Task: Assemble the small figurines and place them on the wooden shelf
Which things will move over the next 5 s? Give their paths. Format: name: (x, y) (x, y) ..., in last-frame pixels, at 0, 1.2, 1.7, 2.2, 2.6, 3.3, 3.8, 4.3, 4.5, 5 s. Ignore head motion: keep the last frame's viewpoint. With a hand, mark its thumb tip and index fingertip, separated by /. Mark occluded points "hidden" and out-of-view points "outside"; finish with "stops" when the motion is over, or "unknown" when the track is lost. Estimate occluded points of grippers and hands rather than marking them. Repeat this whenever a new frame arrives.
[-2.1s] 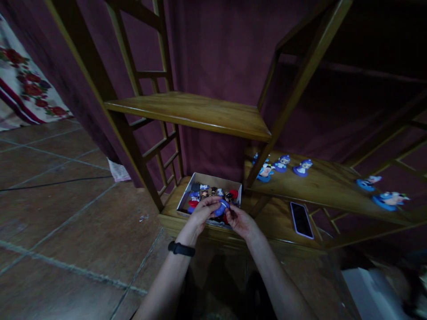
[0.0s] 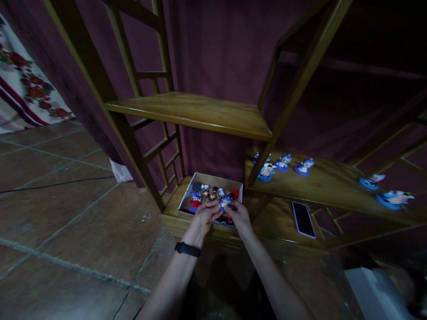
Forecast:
small purple and white figurine: (225, 203) (220, 205) (219, 206) (219, 210) (215, 206) (215, 206) (216, 208) (215, 208) (215, 208) (218, 211)
left hand: (222, 206)/(221, 203) (218, 208)/(216, 206) (215, 205)/(214, 208) (216, 209)/(215, 210) (213, 206)/(212, 208) (212, 207)/(211, 205) (213, 209)/(213, 204) (213, 207)/(209, 203) (213, 205)/(208, 200) (218, 208)/(216, 202)
right hand: (224, 206)/(225, 204) (224, 208)/(224, 206) (225, 211)/(223, 208) (225, 215)/(220, 209) (221, 212)/(219, 206) (220, 212)/(218, 204) (219, 212)/(218, 203) (224, 209)/(221, 204) stops

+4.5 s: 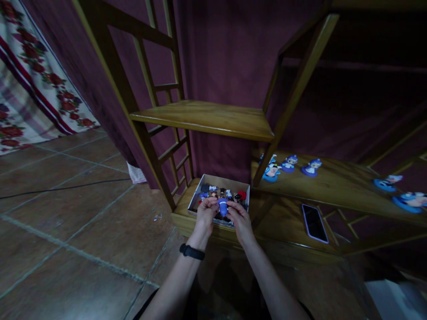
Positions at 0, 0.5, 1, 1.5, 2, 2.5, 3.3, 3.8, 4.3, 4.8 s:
small purple and white figurine: (223, 207) (226, 210) (228, 211) (226, 207) (228, 205) (227, 201) (229, 202) (231, 203) (227, 201) (226, 200)
left hand: (220, 205)/(216, 200) (226, 207)/(223, 201) (228, 208)/(226, 203) (224, 204)/(223, 204) (225, 204)/(225, 204) (224, 204)/(222, 203) (226, 205)/(224, 203) (230, 207)/(227, 201) (225, 205)/(223, 203) (229, 207)/(225, 202)

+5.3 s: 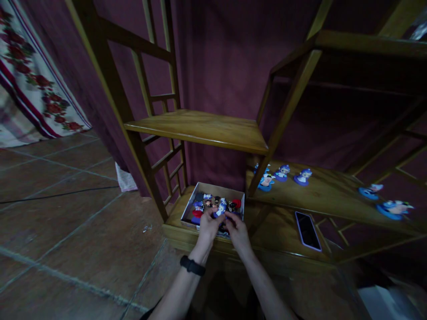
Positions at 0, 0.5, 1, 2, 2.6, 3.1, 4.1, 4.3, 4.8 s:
small purple and white figurine: (221, 209) (226, 208) (222, 211) (225, 213) (226, 211) (227, 212) stops
left hand: (225, 215)/(220, 211) (227, 213)/(225, 208) (219, 212)/(220, 212) (223, 215)/(222, 214) (226, 216)/(223, 208) (227, 216)/(225, 210) (225, 216)/(226, 216) stops
right hand: (227, 221)/(225, 213) (231, 218)/(229, 210) (229, 219)/(226, 211) (228, 221)/(226, 212) (227, 217)/(230, 206) (228, 217)/(228, 209) (232, 218)/(230, 218) (232, 220)/(231, 220) (233, 218)/(232, 216)

